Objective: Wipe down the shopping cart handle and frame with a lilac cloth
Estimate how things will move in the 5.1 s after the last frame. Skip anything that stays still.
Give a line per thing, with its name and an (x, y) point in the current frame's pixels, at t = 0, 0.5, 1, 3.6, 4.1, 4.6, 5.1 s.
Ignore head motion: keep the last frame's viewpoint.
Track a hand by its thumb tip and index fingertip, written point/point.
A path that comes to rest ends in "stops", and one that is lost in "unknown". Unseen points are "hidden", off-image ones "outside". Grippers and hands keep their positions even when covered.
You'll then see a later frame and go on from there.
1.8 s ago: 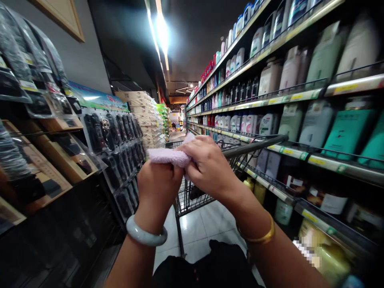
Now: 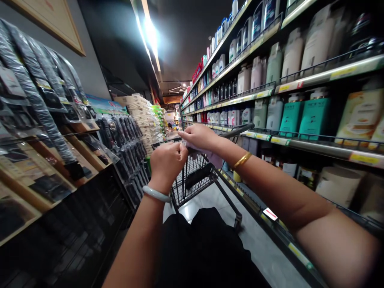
lilac cloth: (207, 154) (195, 150) hidden (202, 138) (206, 137) (190, 141) (214, 136)
dark wire shopping cart: (193, 170) (193, 166) (190, 168) hidden hidden (184, 169) (187, 166)
left hand: (180, 146)/(179, 155) (167, 145)/(164, 155) (151, 147)/(149, 159) unknown
right hand: (177, 132)/(187, 143) (169, 133)/(174, 140) (171, 134)/(177, 141) (205, 134)/(204, 136) (210, 132)/(211, 136) (192, 142)/(191, 142) (213, 126)/(214, 131)

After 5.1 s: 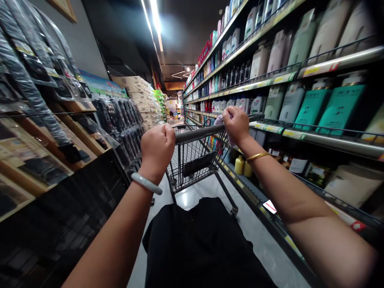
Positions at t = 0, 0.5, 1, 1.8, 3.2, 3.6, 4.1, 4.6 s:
lilac cloth: (223, 124) (229, 124) (239, 126) (249, 128) (289, 117) (270, 123) (248, 134) (245, 134)
dark wire shopping cart: (192, 156) (201, 158) (198, 156) (199, 157) (180, 157) (182, 165) (173, 162) (166, 160)
left hand: (168, 127)/(165, 141) (217, 124)/(217, 135) (211, 135)/(211, 139) (197, 141)/(197, 152) (224, 146)/(214, 156) (200, 147)/(194, 153) (199, 148)/(192, 155) (203, 145)/(197, 152)
right hand: (223, 112)/(223, 118) (237, 113)/(234, 122) (258, 117)/(249, 126) (255, 142)/(250, 146) (253, 139)/(259, 137) (241, 143)/(248, 143) (222, 149)/(224, 149) (222, 144)/(225, 146)

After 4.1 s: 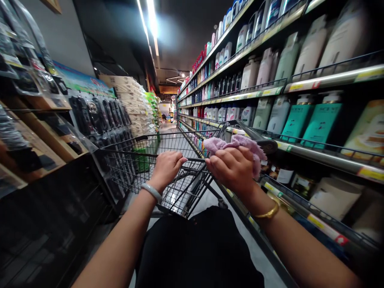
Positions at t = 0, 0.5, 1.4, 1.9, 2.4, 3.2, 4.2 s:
lilac cloth: (239, 146) (235, 145) (227, 140) (220, 143) (221, 143) (213, 162) (208, 160)
dark wire shopping cart: (157, 172) (150, 170) (154, 166) (156, 160) (166, 156) (166, 155) (173, 157)
left hand: (188, 158)/(180, 164) (192, 154)/(186, 161) (201, 150)/(195, 157) (202, 149)/(196, 156) (206, 143)/(201, 150) (206, 142)/(199, 147) (205, 142)/(197, 147)
right hand: (211, 161)/(213, 161) (212, 154)/(215, 157) (230, 130)/(231, 137) (222, 136)/(223, 140) (227, 135)/(226, 139) (212, 161)/(213, 157) (210, 155)/(211, 153)

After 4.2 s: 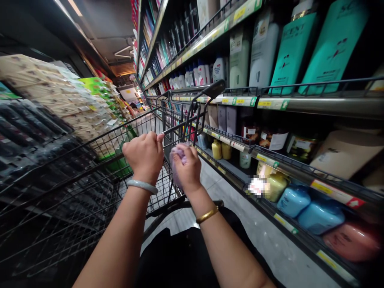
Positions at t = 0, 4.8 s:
left hand: (161, 134)/(155, 145) (180, 158)/(179, 152)
right hand: (178, 151)/(179, 146) (190, 152)/(183, 158)

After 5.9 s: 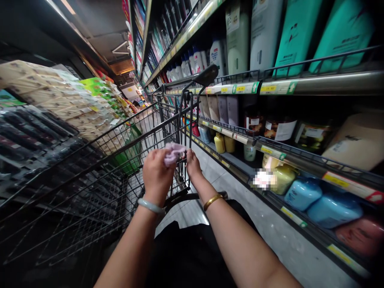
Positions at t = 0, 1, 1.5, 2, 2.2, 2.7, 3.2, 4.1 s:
lilac cloth: (173, 153) (168, 144) (155, 145) (150, 151) (163, 168) (162, 173) (168, 163) (171, 177)
dark wire shopping cart: (111, 182) (112, 180) (100, 186) (100, 189) (109, 183) (109, 185) (109, 186) (112, 182)
left hand: (173, 159)/(171, 153) (173, 152)/(169, 147) (159, 152)/(152, 147) (156, 157)/(150, 152) (167, 171)/(164, 165) (165, 175)/(161, 171) (170, 171)/(169, 164) (171, 181)/(169, 175)
right hand: (189, 148)/(183, 156) (193, 151)/(183, 156) (182, 151)/(179, 133) (185, 151)/(189, 141) (188, 150)/(184, 153) (184, 157)/(185, 154) stops

